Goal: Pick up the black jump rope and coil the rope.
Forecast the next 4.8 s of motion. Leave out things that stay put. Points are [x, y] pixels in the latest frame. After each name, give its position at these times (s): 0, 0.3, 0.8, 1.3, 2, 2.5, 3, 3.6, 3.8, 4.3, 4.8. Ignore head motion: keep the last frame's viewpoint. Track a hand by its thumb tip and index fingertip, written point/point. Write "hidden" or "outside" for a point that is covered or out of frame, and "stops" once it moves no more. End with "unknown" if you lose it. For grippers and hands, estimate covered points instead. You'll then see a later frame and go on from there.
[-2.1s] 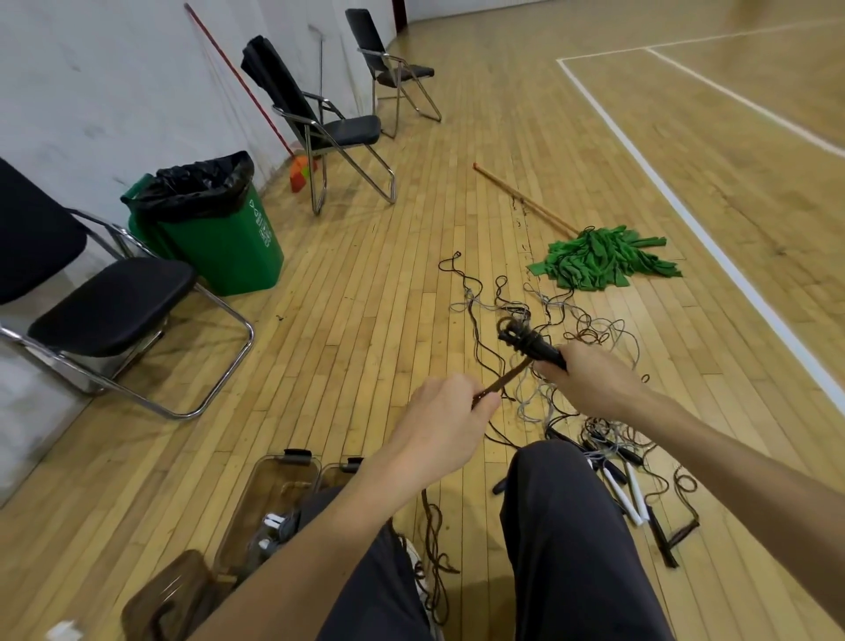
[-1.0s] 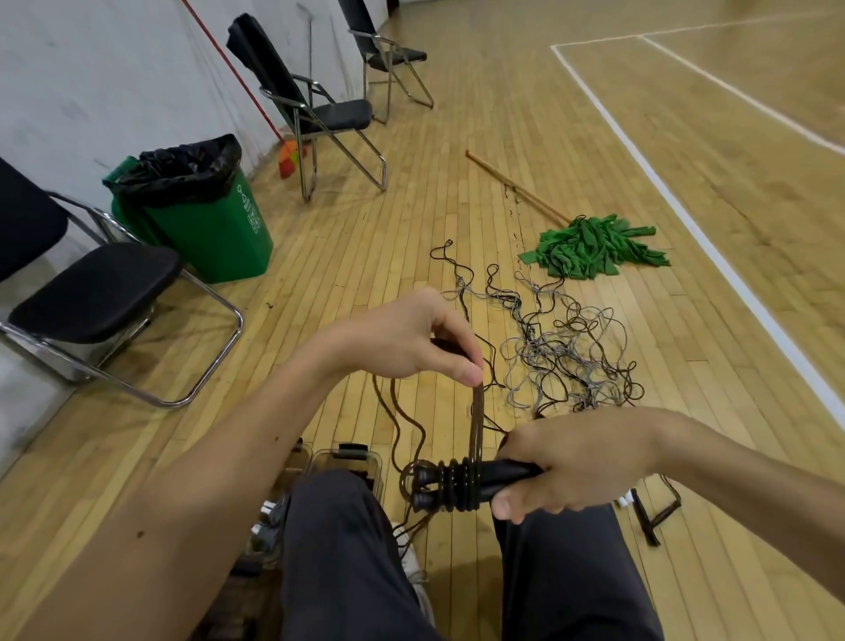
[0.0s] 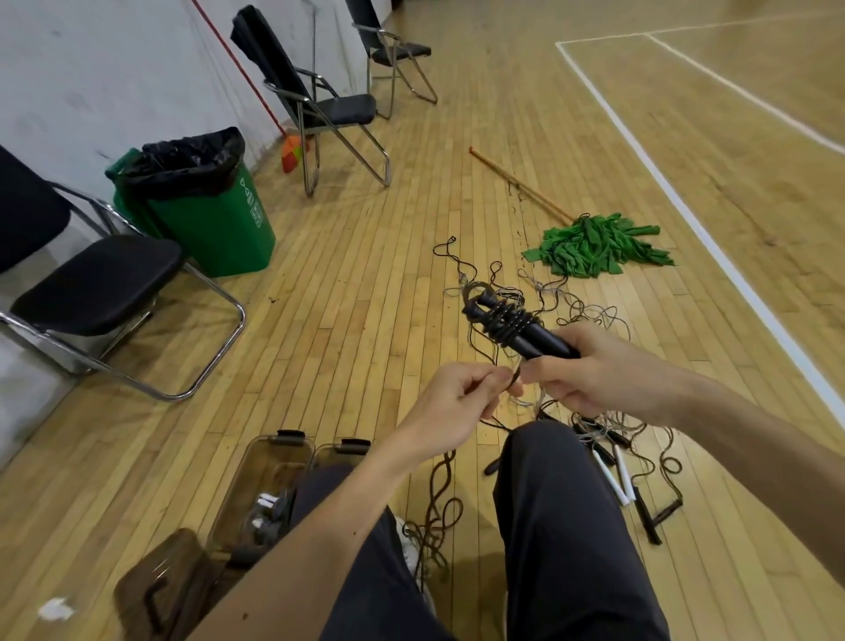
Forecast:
black jump rope: [515, 329] [520, 330] [509, 329] [503, 372] [485, 459] [487, 458] [480, 395] [508, 335] [516, 338] [502, 339] [513, 321]
left hand: [504, 366]/[521, 396] [509, 387]/[515, 403] [491, 376]/[502, 399] [484, 374]/[479, 353] [523, 385]/[507, 363] [520, 380]/[504, 368] [471, 404]/[456, 406] [487, 351]/[484, 399] [495, 366]/[495, 408] [483, 385]/[483, 411] [482, 382]/[472, 399]
right hand: [514, 379]/[527, 384] [523, 374]/[540, 378] [515, 353]/[534, 369] [521, 400]/[532, 407] [512, 487]/[533, 496] [514, 488]/[538, 502] [504, 424]/[522, 443] [510, 379]/[504, 385] [510, 379]/[506, 383] [507, 368]/[512, 380] [520, 347]/[527, 357]

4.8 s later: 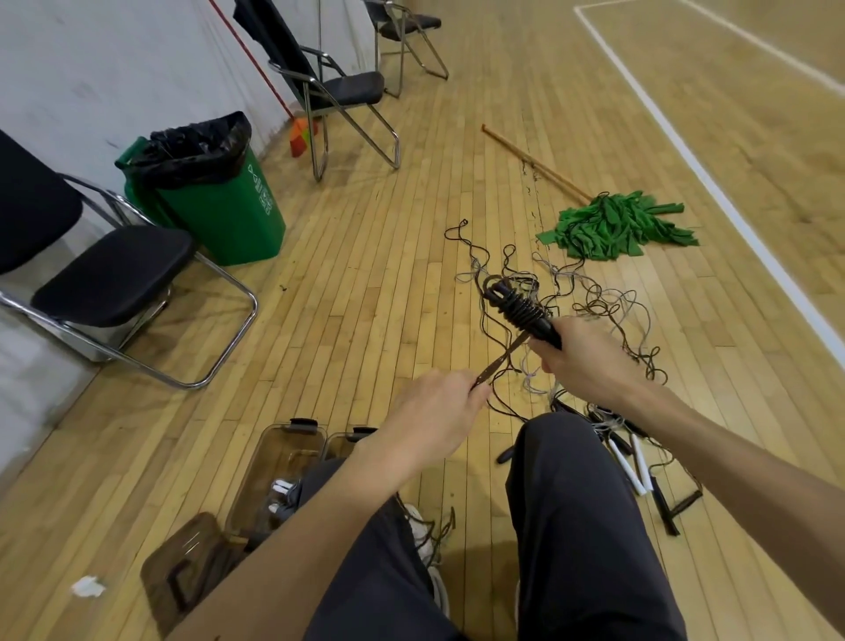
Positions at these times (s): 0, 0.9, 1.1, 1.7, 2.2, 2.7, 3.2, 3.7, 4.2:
black jump rope: [524, 313] [491, 446] [485, 462] [477, 403] [499, 358] [506, 348] [503, 338] [523, 376] [498, 444]
left hand: [491, 380]/[481, 396] [518, 359]/[505, 351] [515, 359]/[509, 355] [497, 379]/[497, 384] [482, 361]/[472, 408] [501, 400]/[492, 423] [487, 388]/[485, 421] [485, 381]/[473, 363] [502, 371]/[491, 353]
right hand: [532, 340]/[539, 352] [525, 476]/[543, 477] [516, 490]/[550, 492] [483, 447]/[535, 476] [496, 398]/[521, 422] [511, 392]/[527, 403] [514, 361]/[523, 368] [537, 400]/[544, 397] [532, 470]/[548, 468]

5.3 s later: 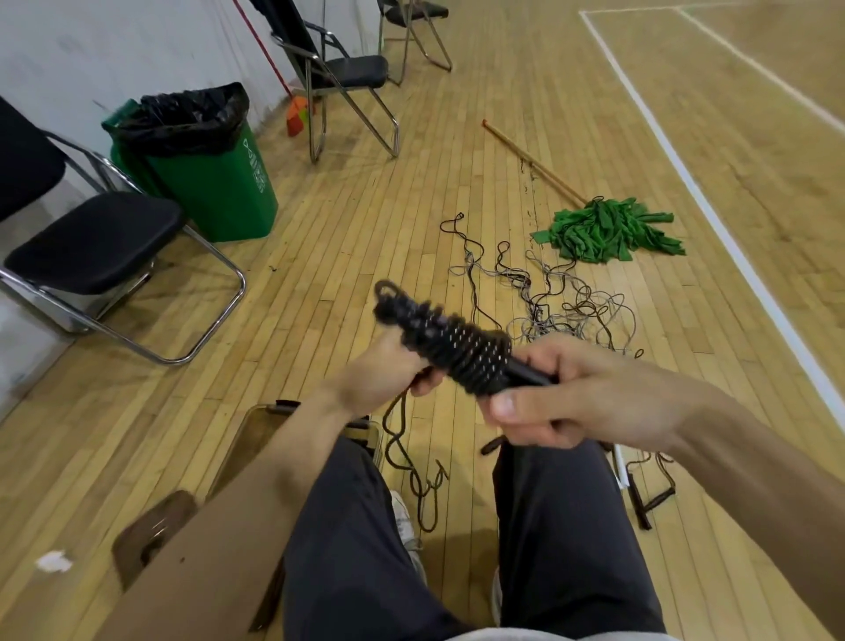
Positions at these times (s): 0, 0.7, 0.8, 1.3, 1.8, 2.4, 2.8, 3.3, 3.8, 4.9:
black jump rope: [465, 354] [492, 344] [487, 351] [494, 412] [456, 472] [466, 342] [503, 310] [510, 331] [517, 336] [501, 477]
left hand: [449, 355]/[442, 371] [483, 407]/[449, 424] [483, 407]/[453, 419] [493, 416]/[463, 399] [512, 439]/[474, 387] [463, 341]/[467, 342] [480, 334]/[473, 376] [476, 374]/[461, 391] [488, 378]/[473, 380] [562, 398]/[524, 358]
right hand: [496, 415]/[512, 436] [492, 383]/[501, 386] [490, 388]/[502, 392] [491, 441]/[505, 445] [485, 511]/[500, 505] [475, 409]/[495, 432] [490, 360]/[511, 377] [504, 369]/[515, 380] [514, 370]/[526, 383] [537, 514]/[564, 520]

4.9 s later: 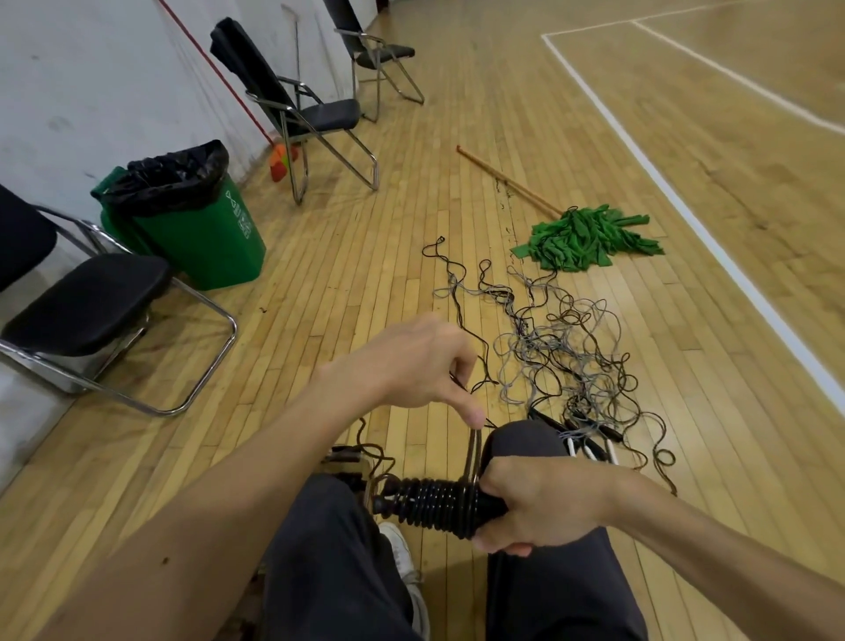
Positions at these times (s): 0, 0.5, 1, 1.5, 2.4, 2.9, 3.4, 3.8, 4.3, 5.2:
black jump rope: [440, 505] [440, 485] [479, 382] [486, 384] [473, 451] [449, 491] [452, 504] [459, 452] [482, 399] [508, 393]
left hand: [494, 420]/[457, 384] [484, 428]/[459, 430] [472, 396]/[445, 434] [474, 423]/[440, 449] [477, 431]/[446, 409] [481, 436]/[438, 409] [477, 433]/[447, 433] [485, 413]/[441, 440] [470, 403]/[470, 451] [481, 428]/[462, 441]
right hand: [478, 539]/[502, 543] [466, 529]/[514, 540] [485, 440]/[509, 446] [491, 421]/[516, 432] [481, 480]/[498, 482] [480, 519]/[514, 521] [481, 543]/[526, 541] [478, 500]/[517, 510] [498, 449]/[522, 455] [519, 422]/[536, 429]

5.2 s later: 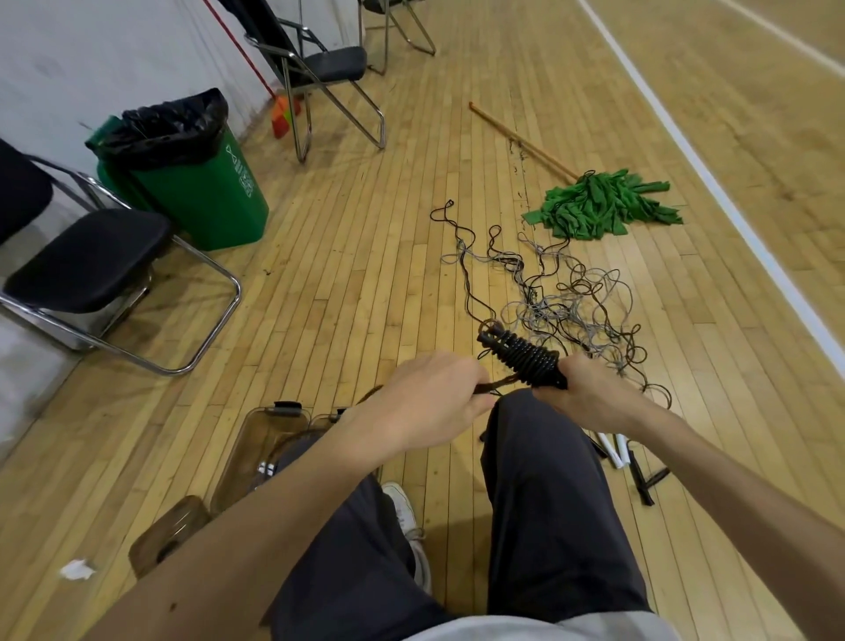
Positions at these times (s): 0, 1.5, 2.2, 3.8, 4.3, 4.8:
black jump rope: [526, 358] [475, 466] [504, 366] [500, 455] [481, 471] [497, 375]
left hand: [497, 392]/[477, 406] [485, 406]/[483, 405] [483, 375]/[497, 391] unknown
right hand: [534, 389]/[551, 396] [502, 507]/[548, 512] [500, 413]/[528, 426] [522, 473]/[527, 467] [508, 500]/[543, 498] [496, 433]/[533, 447]

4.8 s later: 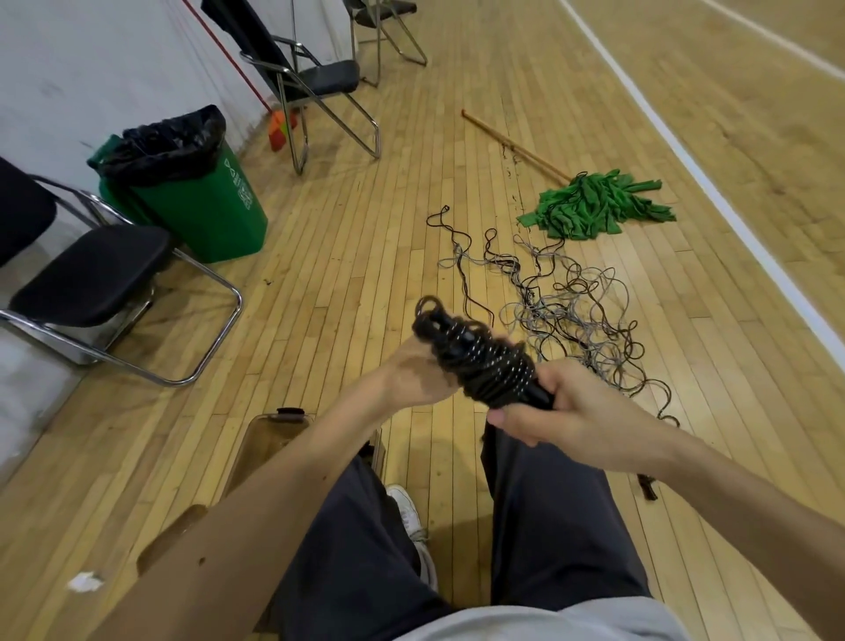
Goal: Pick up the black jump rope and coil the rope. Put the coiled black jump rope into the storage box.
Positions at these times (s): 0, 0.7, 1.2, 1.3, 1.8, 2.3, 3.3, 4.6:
black jump rope: [486, 363] [488, 335] [389, 377] [355, 383] [243, 440] [259, 440] [273, 421] hidden
black jump rope: [466, 292] [466, 292] [466, 292] [466, 292] [466, 292] [466, 292] [466, 292] [515, 427]
left hand: [502, 381]/[497, 381] [477, 360]/[497, 372] [361, 337]/[413, 370] [329, 348]/[385, 378] [238, 438]/[261, 441] [250, 436]/[263, 453] [270, 387]/[273, 390] [509, 437]/[504, 437]
right hand: [487, 419]/[523, 431] [487, 379]/[499, 389] [372, 432]/[404, 417] [348, 380]/[386, 418] [231, 426]/[268, 466] [254, 438]/[265, 436] [307, 391]/[318, 394] [517, 440]/[524, 441]

